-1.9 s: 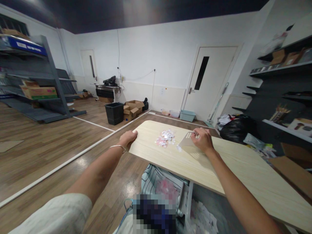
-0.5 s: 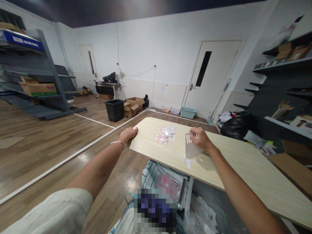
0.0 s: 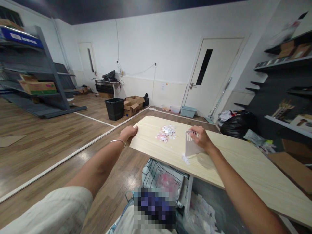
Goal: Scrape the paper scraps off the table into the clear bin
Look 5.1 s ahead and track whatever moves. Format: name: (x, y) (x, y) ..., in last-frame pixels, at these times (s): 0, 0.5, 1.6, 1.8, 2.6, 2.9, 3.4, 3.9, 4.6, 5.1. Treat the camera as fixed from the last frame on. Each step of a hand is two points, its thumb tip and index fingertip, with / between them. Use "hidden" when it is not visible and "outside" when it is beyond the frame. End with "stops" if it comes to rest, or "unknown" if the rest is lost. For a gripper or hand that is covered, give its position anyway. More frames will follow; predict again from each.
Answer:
white slotted plastic scraper: (193, 144) (196, 151) (193, 148) (193, 152) (195, 154) (195, 150) (196, 151) (200, 160) (201, 164) (198, 153)
small clump of white paper scraps: (185, 159) (192, 164) (197, 170) (198, 171) (202, 174) (202, 174) (202, 174) (203, 175) (204, 178) (203, 178)
right hand: (189, 133)/(189, 134) (187, 134)/(188, 139) (187, 128)/(194, 138) (183, 132)/(192, 140) (184, 134)/(192, 142) (188, 131)/(188, 140) (190, 135)/(191, 140) (195, 143)/(197, 149) (197, 145)/(198, 151) (196, 140)/(197, 145)

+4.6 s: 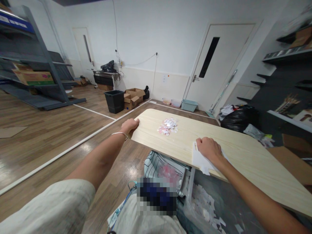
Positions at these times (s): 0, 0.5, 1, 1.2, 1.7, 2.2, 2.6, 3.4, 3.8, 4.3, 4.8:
white slotted plastic scraper: (203, 157) (200, 147) (207, 166) (205, 153) (200, 142) (203, 143) (202, 136) (199, 135) (199, 137) stops
right hand: (199, 139)/(200, 145) (199, 134)/(199, 138) (203, 142)/(200, 149) (202, 137)/(200, 143) (197, 130)/(196, 134) (199, 128)/(199, 135) (199, 124)/(199, 126) (194, 126)/(193, 125) (193, 127)/(194, 127) (192, 128)/(192, 127) (191, 128)/(191, 129)

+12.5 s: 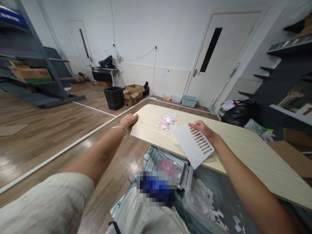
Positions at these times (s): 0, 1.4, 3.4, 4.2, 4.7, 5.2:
white slotted plastic scraper: (193, 144) (217, 102) (188, 129) (195, 144) (192, 143) (211, 161)
right hand: (185, 125)/(195, 130) (223, 107)/(219, 106) (177, 121)/(190, 126) (185, 138)/(201, 140) (181, 136)/(198, 140) (196, 150)/(217, 155)

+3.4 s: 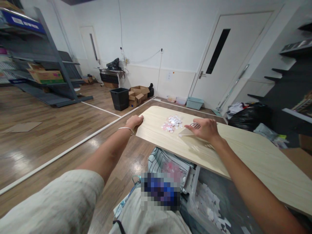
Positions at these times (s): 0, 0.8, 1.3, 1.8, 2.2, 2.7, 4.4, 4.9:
white slotted plastic scraper: (195, 132) (201, 147) (198, 147) (219, 167) (219, 160) (229, 169) hidden (215, 133)
right hand: (182, 123)/(196, 129) (191, 142)/(208, 144) (187, 139)/(204, 144) (203, 154)/(225, 160) (203, 155)/(225, 160) (202, 166)/(224, 176) unknown

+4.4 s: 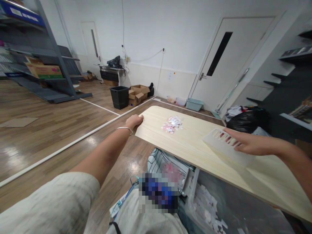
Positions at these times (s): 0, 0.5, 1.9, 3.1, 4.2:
white slotted plastic scraper: hidden (216, 135) (208, 140) hidden (228, 151)

